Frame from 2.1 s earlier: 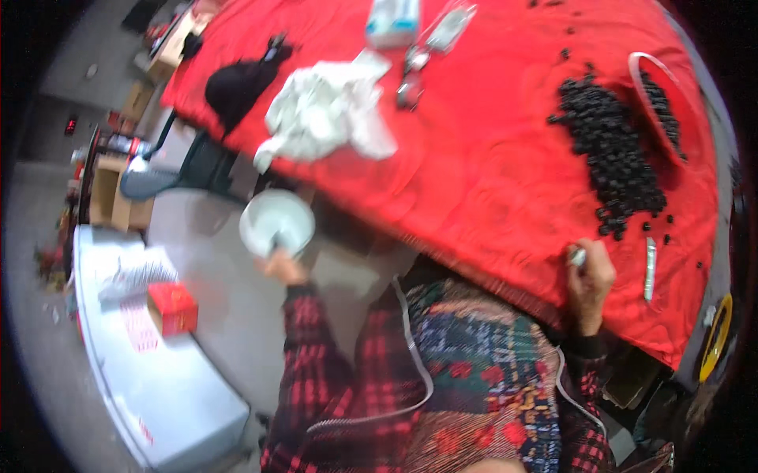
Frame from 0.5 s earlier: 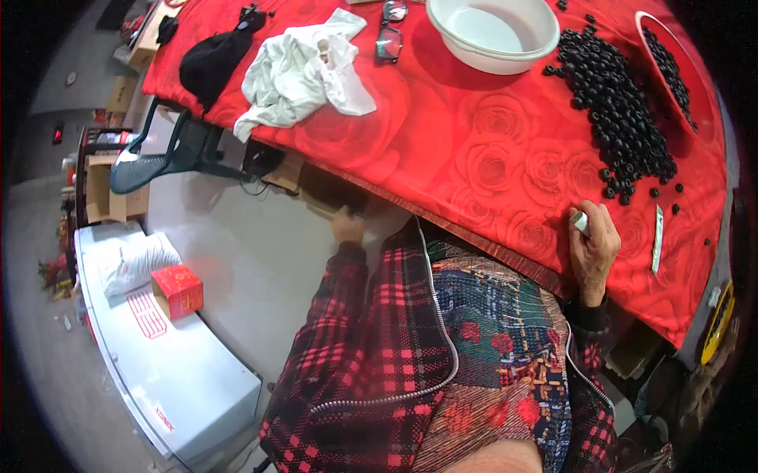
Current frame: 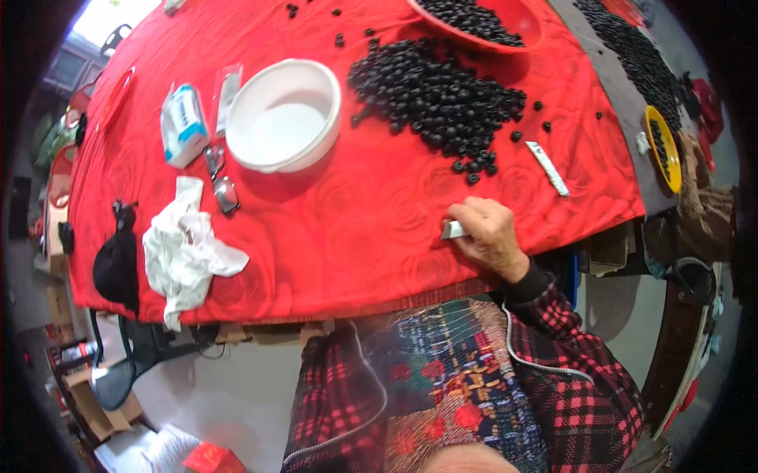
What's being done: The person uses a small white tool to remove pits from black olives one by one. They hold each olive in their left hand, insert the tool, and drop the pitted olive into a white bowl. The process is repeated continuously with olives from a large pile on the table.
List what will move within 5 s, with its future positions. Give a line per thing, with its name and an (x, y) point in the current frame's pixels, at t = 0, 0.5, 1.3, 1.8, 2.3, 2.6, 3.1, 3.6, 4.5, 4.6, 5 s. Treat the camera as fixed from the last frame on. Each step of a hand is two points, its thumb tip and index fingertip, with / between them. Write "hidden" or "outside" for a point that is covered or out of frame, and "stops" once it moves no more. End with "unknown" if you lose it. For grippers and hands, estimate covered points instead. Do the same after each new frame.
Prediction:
small white-handled blade tool: (454, 229) (484, 189) (474, 174) (483, 174) (494, 178) (492, 170) (461, 173) (490, 192) (473, 230) (470, 241) (481, 261)
black olive: hidden hidden hidden hidden hidden hidden (396, 157) (396, 157) (431, 225) (438, 238) (447, 259)
left hand: (315, 324)/(308, 322) (294, 338)/(282, 331) unknown
right hand: (454, 229)/(456, 216) (481, 195)/(491, 180) (472, 179)/(489, 154) (477, 176)/(491, 151) (491, 178)/(501, 154) (495, 173)/(502, 161) (455, 175)/(454, 162) (477, 189)/(471, 182) (440, 240)/(437, 211) (438, 252)/(434, 225) (447, 273)/(439, 247)

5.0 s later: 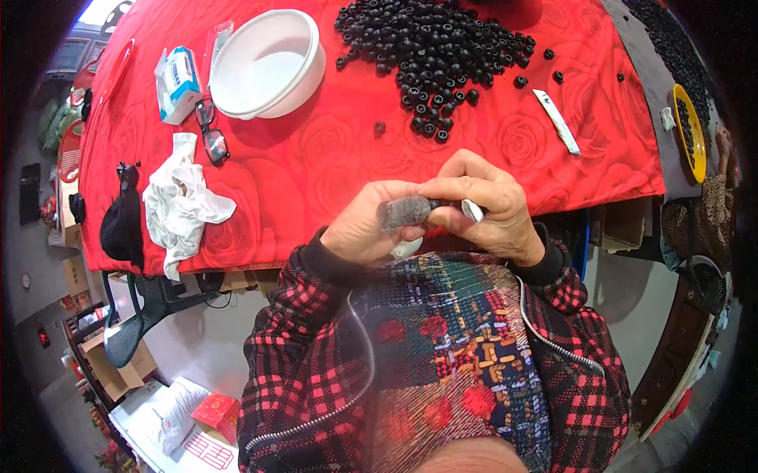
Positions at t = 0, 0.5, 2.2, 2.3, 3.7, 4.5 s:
small white-handled blade tool: (471, 210) (470, 255) (445, 184) (444, 184) (438, 217) (448, 188)
left hand: (418, 199)/(438, 197) (414, 209)/(432, 190) (411, 199)/(426, 183) (411, 199)/(426, 182) (419, 195)/(437, 186) (414, 204)/(427, 182)
right hand: (432, 221)/(422, 191) (446, 233)/(440, 201) (451, 197)/(446, 172) (450, 196)/(446, 172) (440, 225)/(431, 185) (453, 196)/(447, 167)

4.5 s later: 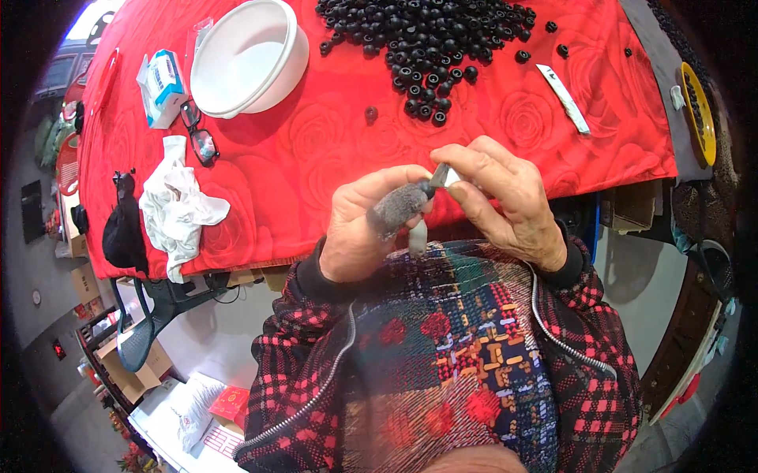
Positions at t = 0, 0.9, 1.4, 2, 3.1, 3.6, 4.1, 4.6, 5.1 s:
small white-handled blade tool: (447, 177) (461, 195) (428, 199) (459, 189) (451, 199) (449, 225) (456, 210) (443, 187) (444, 188)
black olive: (428, 188) (411, 171) (414, 177) (239, 75) hidden hidden hidden hidden hidden
black olive: (371, 114) (371, 114) (371, 114) (371, 114) (428, 193) (429, 211) (415, 200) (424, 201) (428, 203)
left hand: (410, 197)/(424, 170) (393, 180)/(410, 160) (407, 188)/(416, 167) (230, 82)/(223, 68) (406, 178)/(430, 175) (421, 214)/(435, 196) (402, 210)/(421, 189) (415, 208)/(424, 186) (413, 207)/(426, 188)
right hand: (452, 186)/(445, 154) (458, 209)/(445, 168) (431, 202)/(417, 158) (456, 197)/(451, 158) (446, 207)/(434, 175) (445, 225)/(433, 196) (454, 216)/(446, 179) (449, 198)/(443, 170) (449, 200)/(444, 170)

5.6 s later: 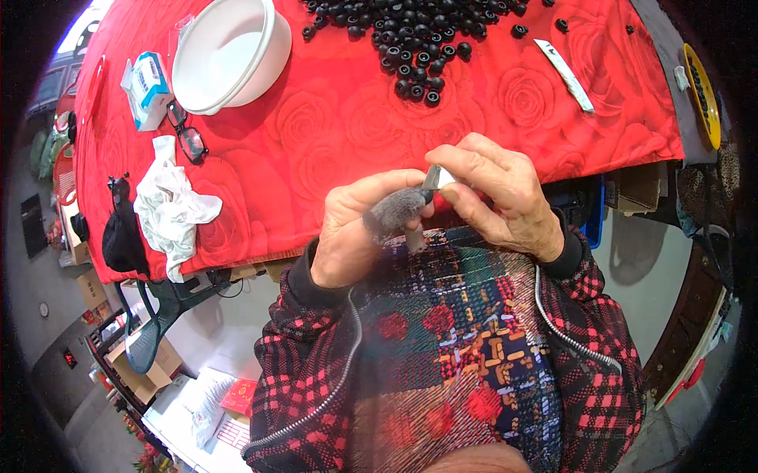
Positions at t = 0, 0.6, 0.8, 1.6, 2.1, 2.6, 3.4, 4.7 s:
small white-handled blade tool: (439, 179) (457, 208) (449, 185) (437, 169) (436, 167) (437, 194) (456, 197) (489, 145)
black olive: (424, 195) (394, 170) (419, 176) (417, 181) (421, 182) (413, 179) (355, 140) (233, 47)
left hand: (405, 199)/(426, 178) (376, 167)/(403, 158) (406, 181)/(431, 171) (394, 186)/(417, 167) (398, 187)/(420, 168) (389, 173)/(409, 161) (313, 145)/(340, 127) (388, 119)/(407, 116)
right hand: (447, 189)/(438, 160) (452, 227)/(439, 190) (436, 199)/(425, 156) (446, 179)/(433, 142) (444, 178)/(434, 144) (444, 212)/(434, 181) (442, 181)/(442, 159) (462, 155)/(465, 128)

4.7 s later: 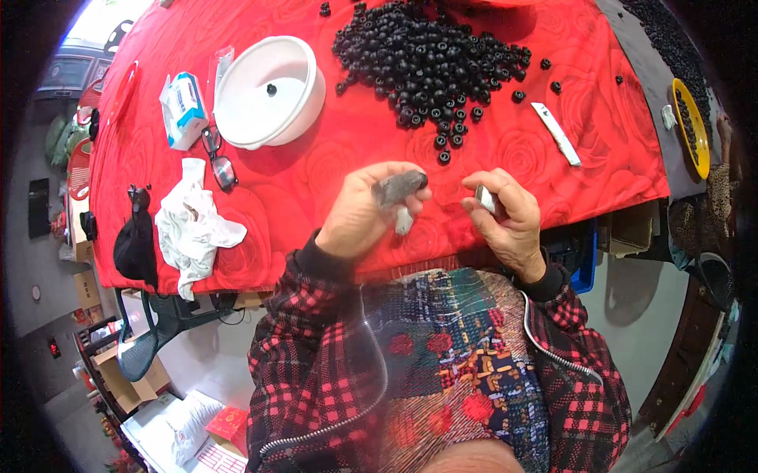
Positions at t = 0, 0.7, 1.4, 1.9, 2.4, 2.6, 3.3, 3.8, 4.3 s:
small white-handled blade tool: (486, 199) (467, 260) (463, 231) (449, 225) (448, 227) (448, 229) (443, 250) (475, 223) (488, 192)
black olive: (420, 181) (435, 244) (430, 240) (434, 240) (433, 240) (434, 241) (423, 228) (299, 155) (273, 103)
left hand: (403, 175)/(419, 173) (427, 253)/(444, 240) (412, 247)/(428, 228) (414, 246)/(431, 226) (413, 241)/(434, 227) (417, 245)/(433, 230) (411, 224)/(433, 233) (283, 163)/(294, 147) (390, 150)/(388, 141)
right hand: (464, 207)/(467, 185) (434, 258)/(439, 236) (463, 247)/(455, 210) (454, 237)/(447, 211) (452, 239)/(447, 217) (451, 242)/(448, 222) (435, 250)/(428, 218) (456, 215)/(464, 201) (483, 192)/(485, 176)

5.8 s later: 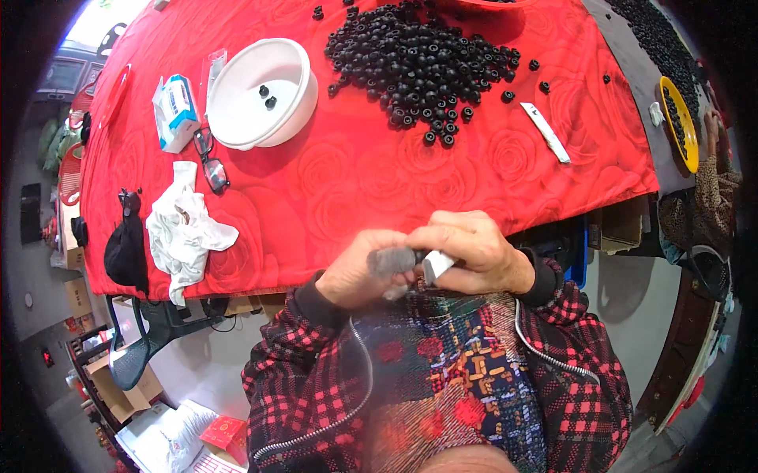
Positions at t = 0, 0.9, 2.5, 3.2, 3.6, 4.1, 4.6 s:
small white-handled blade tool: (436, 266) (459, 287) (440, 219) (447, 246) (440, 217) (435, 222) (454, 212)
black olive: (418, 255) (421, 243) (427, 228) (427, 226) (422, 233) (423, 236) (416, 219)
left hand: (412, 262)/(419, 259) (412, 260)/(426, 233) (410, 236)/(423, 220) (402, 216)/(432, 224) (402, 231)/(426, 227) (399, 230)/(423, 227) (413, 240)/(412, 212)
right hand: (427, 274)/(415, 246) (422, 273)/(426, 243) (439, 236)/(434, 214) (437, 248)/(428, 214) (443, 228)/(435, 201) (440, 235)/(431, 214) (437, 230)/(434, 212)

